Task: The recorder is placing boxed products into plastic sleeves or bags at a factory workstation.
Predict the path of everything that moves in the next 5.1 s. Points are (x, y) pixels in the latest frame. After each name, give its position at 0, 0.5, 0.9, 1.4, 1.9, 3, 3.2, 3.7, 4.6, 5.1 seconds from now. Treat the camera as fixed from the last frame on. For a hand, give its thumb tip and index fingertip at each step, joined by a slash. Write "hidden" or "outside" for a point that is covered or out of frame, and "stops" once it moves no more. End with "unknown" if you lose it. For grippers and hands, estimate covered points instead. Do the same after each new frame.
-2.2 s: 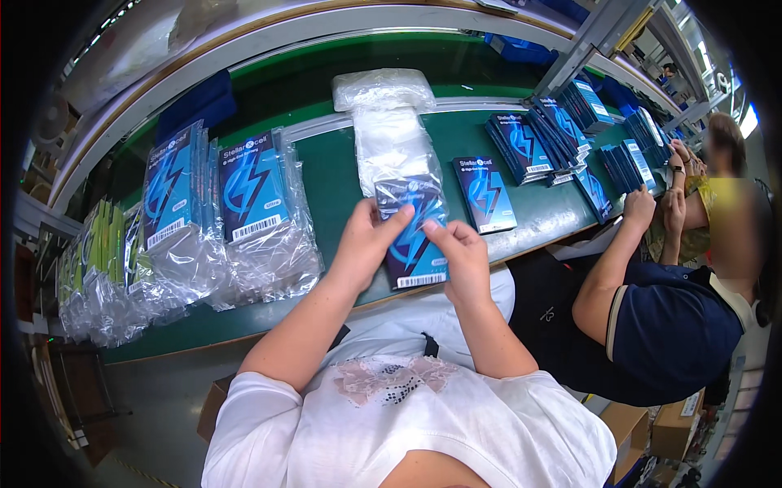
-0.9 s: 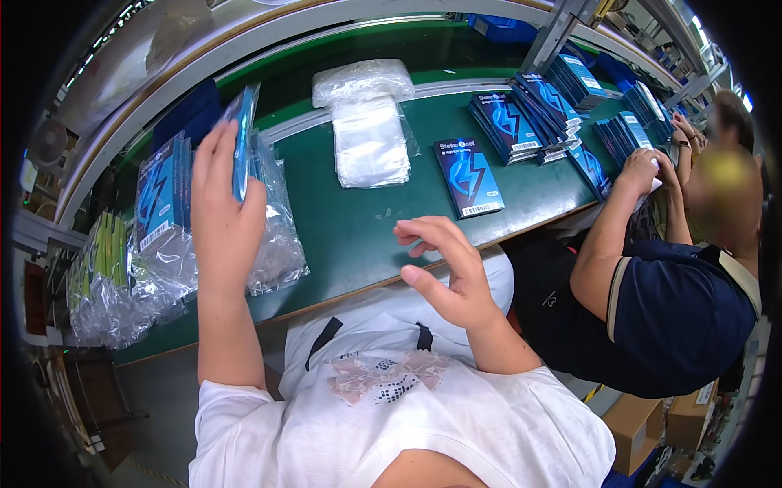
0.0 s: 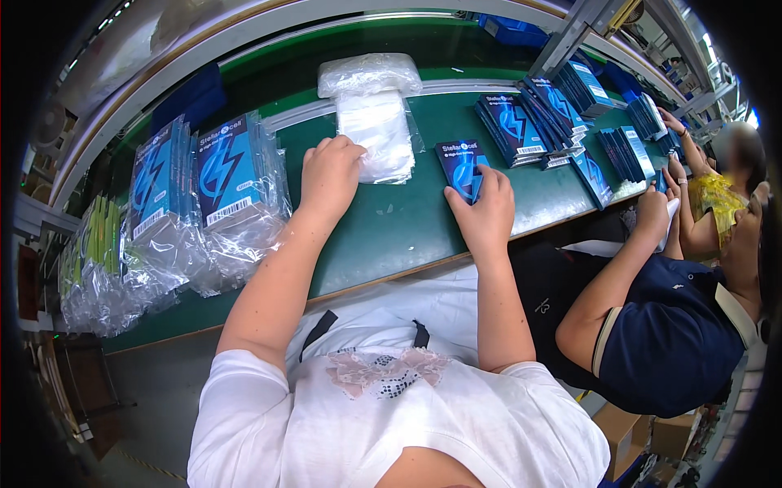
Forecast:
blue battery box: (464, 171) (450, 199) (391, 196) (405, 198) (394, 178) (409, 181) (280, 116) (225, 157) (219, 164) (219, 164)
blue battery box: (514, 127) (514, 127) (514, 127) (514, 127) (514, 127) (514, 127) (514, 127) (514, 127) (498, 115) (467, 127)
clear plastic sleeve: (376, 138) (374, 138) (372, 124) (371, 126) (385, 139) (400, 202) (278, 138) (233, 179) (225, 186) (225, 186)
left hand: (356, 162)/(362, 151) (359, 163)/(363, 155) (354, 172)/(361, 157) (356, 170)/(362, 154) (377, 160)/(380, 152) (386, 204)/(398, 164) (281, 164)/(273, 105) (253, 175)/(222, 141) (370, 192)/(373, 170) (331, 129)/(280, 115)
right hand: (451, 192)/(485, 166) (457, 182)/(427, 186) (400, 181)/(386, 158) (415, 178)/(416, 164) (409, 172)/(416, 182) (387, 277)/(378, 232) (410, 256)/(408, 212) (484, 202)/(493, 181) (484, 150)/(519, 123) (451, 164)/(491, 132)

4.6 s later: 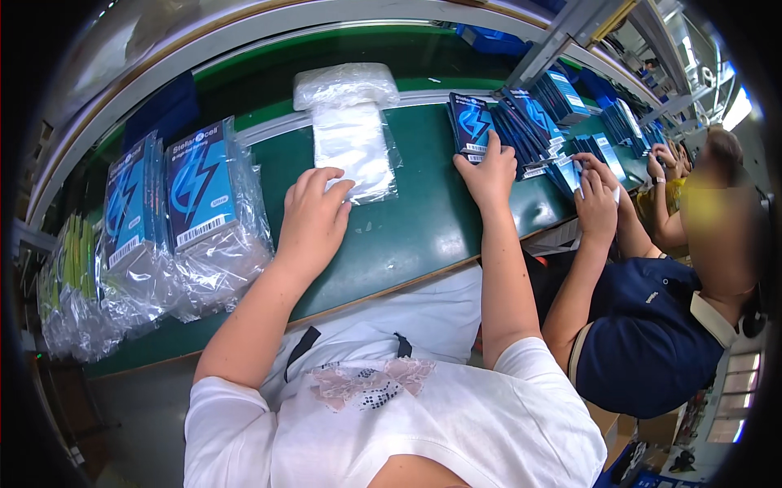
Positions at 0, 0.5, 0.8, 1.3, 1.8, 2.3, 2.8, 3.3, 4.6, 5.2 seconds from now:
blue battery box: (473, 126) (440, 139) (441, 138) (442, 135) (461, 152) (377, 252) (389, 224) (372, 215) (192, 183) (188, 187)
clear plastic sleeve: (353, 151) (353, 151) (353, 151) (353, 151) (348, 154) (350, 158) (355, 162) (359, 197) (203, 206) (193, 216)
left hand: (346, 209)/(348, 187) (307, 147)/(253, 131) (254, 119)/(232, 122) (339, 207)/(349, 190) (343, 202)/(351, 189) (341, 211)/(347, 200) (355, 215)/(356, 201) (360, 214)/(367, 192) (222, 184)/(190, 156) (340, 198)/(350, 182)
right hand: (459, 160)/(493, 133) (426, 177)/(466, 143) (429, 175)/(463, 146) (427, 139)/(473, 117) (465, 148)/(468, 136) (390, 235)/(370, 205) (401, 214)/(404, 205) (385, 249)/(401, 205) (392, 265)/(386, 235) (412, 152)/(446, 122)

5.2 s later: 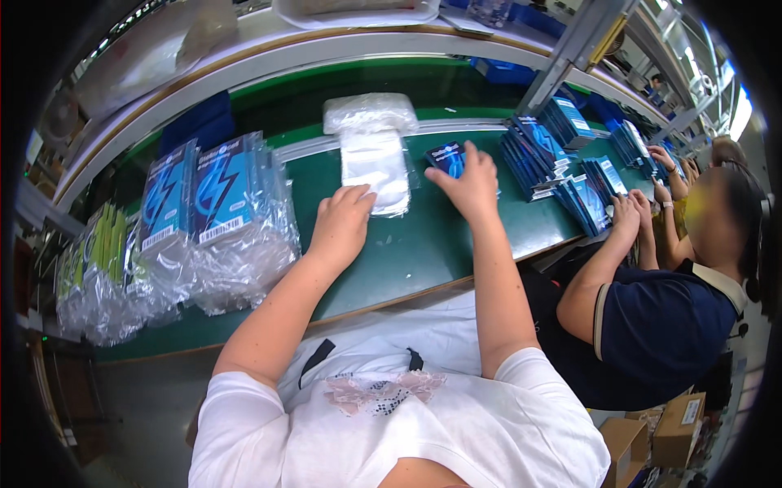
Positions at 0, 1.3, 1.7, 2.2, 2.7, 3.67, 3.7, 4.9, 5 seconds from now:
blue battery box: (452, 165) (380, 249) (420, 244) (417, 230) (415, 225) (411, 216) (399, 218) (223, 167) (217, 172)
clear plastic sleeve: (374, 173) (379, 169) (385, 169) (378, 163) (393, 182) (409, 251) (401, 251) (232, 195) (227, 200)
left hand: (364, 215)/(374, 201) (355, 209)/(364, 197) (374, 199)/(378, 193) (372, 200)/(380, 189) (405, 201)/(399, 188) (408, 208)/(433, 211) (401, 205)/(429, 209) (239, 189)/(230, 146) (253, 188)/(231, 152)
right hand: (431, 176)/(462, 150) (393, 232)/(378, 210) (421, 232)/(414, 211) (426, 214)/(427, 196) (441, 203)/(433, 207) (440, 245)/(431, 234) (419, 251)/(410, 242) (438, 234)/(439, 227) (437, 233)/(438, 228)

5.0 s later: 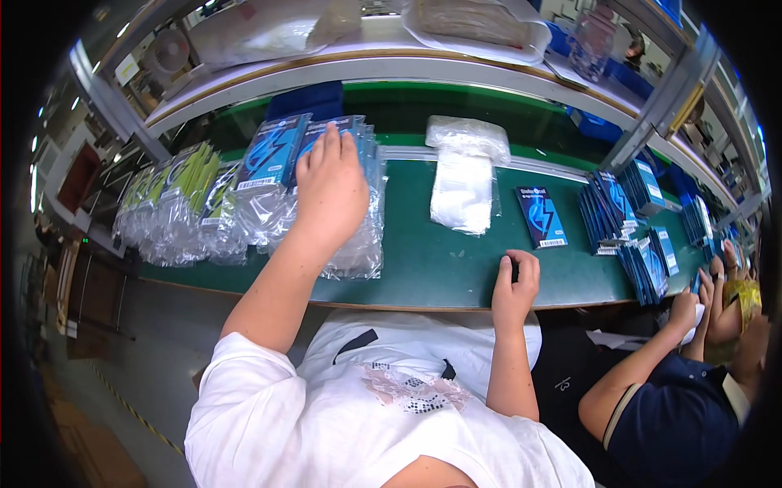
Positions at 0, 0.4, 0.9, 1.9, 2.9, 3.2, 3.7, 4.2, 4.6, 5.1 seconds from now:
blue battery box: (541, 216) (541, 216) (530, 211) (474, 266) (474, 245) (553, 296) (440, 167) (331, 142) (325, 148) (325, 148)
double pile of sleeved blue boxes: (303, 195) (303, 195) (303, 195) (303, 195) (303, 195) (303, 195) (303, 195) (303, 195) (303, 195) (324, 191)
clear plastic sleeve: (463, 192) (463, 192) (465, 192) (465, 190) (470, 231) (550, 304) (429, 191) (331, 166) (321, 171) (321, 171)
left hand: (358, 170)/(345, 133) (415, 229)/(420, 196) (447, 222)/(457, 217) (445, 226)/(451, 222) (467, 245)/(480, 235) (489, 278)/(502, 280) (416, 227)/(430, 161) (348, 160)/(334, 125) (219, 121)/(222, 117) (248, 158)/(284, 155)
right hand: (507, 260)/(509, 256) (515, 253)/(518, 248) (518, 219)/(548, 206) (484, 254)/(482, 233) (478, 293)/(518, 244) (569, 293)/(567, 279) (467, 327)/(474, 282) (477, 311)/(475, 289) (485, 295)/(471, 258) (423, 159)/(410, 180)

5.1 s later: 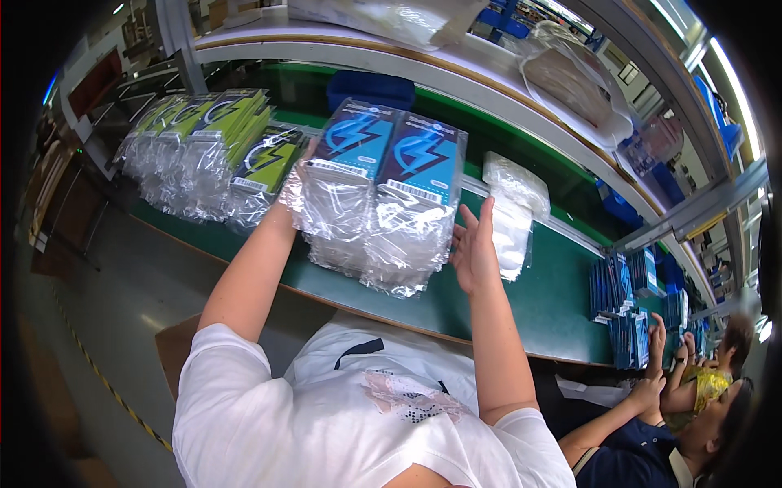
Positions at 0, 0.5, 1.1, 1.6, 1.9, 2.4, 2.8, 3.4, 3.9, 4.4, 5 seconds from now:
blue battery box: (422, 159) (432, 160) (410, 150) (408, 149) (399, 149) (372, 145) (361, 139) (367, 144) (373, 143) (397, 146) (397, 146)
double pile of sleeved blue boxes: (379, 193) (394, 196) (368, 187) (363, 188) (355, 191) (341, 177) (331, 172) (331, 176) (331, 174) (338, 174) (338, 174)
clear plastic sleeve: (414, 183) (427, 184) (405, 176) (405, 176) (392, 175) (362, 167) (348, 161) (355, 165) (365, 166) (390, 168) (390, 168)
left hand: (305, 127)/(341, 137) (344, 109)/(390, 133) (308, 107)/(352, 125) (285, 109)/(329, 127) (269, 127)/(314, 149) (202, 161)/(233, 133) (272, 224)/(288, 168) (236, 112)/(263, 107) (293, 108)/(313, 121) (226, 121)/(246, 111) (453, 308)/(464, 288)
right hand: (495, 200)/(458, 208) (472, 133)/(428, 148) (445, 134)/(403, 147) (451, 159)/(406, 172) (453, 186)/(425, 195) (417, 176)/(389, 189) (416, 172)/(394, 188) (444, 141)/(413, 157) (418, 121)/(393, 143) (466, 172)/(431, 190) (527, 275)/(560, 261)

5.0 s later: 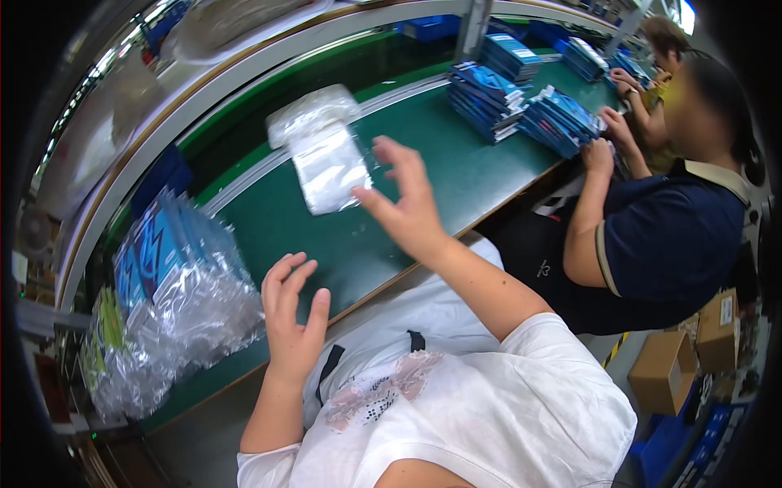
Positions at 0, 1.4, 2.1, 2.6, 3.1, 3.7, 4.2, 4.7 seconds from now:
blue battery box: (491, 83) (491, 83) (378, 229) (377, 213) (355, 205) (389, 204) (273, 213) (259, 242)
clear plastic sleeve: (330, 167) (331, 166) (327, 163) (331, 160) (340, 174) (394, 223) (271, 221) (263, 249)
left hand: (320, 291)/(313, 267) (339, 204)/(344, 195) (339, 199)/(338, 190) (321, 204)/(322, 197) (338, 198)/(339, 189) (347, 226)/(375, 223) (287, 241)/(265, 208) (331, 210)/(332, 187)
right hand: (361, 190)/(385, 141) (462, 106)/(495, 72) (394, 206)/(377, 194) (379, 202)/(370, 184) (370, 207)/(377, 212) (418, 207)/(414, 168) (343, 245)/(329, 202) (409, 128)/(428, 98)

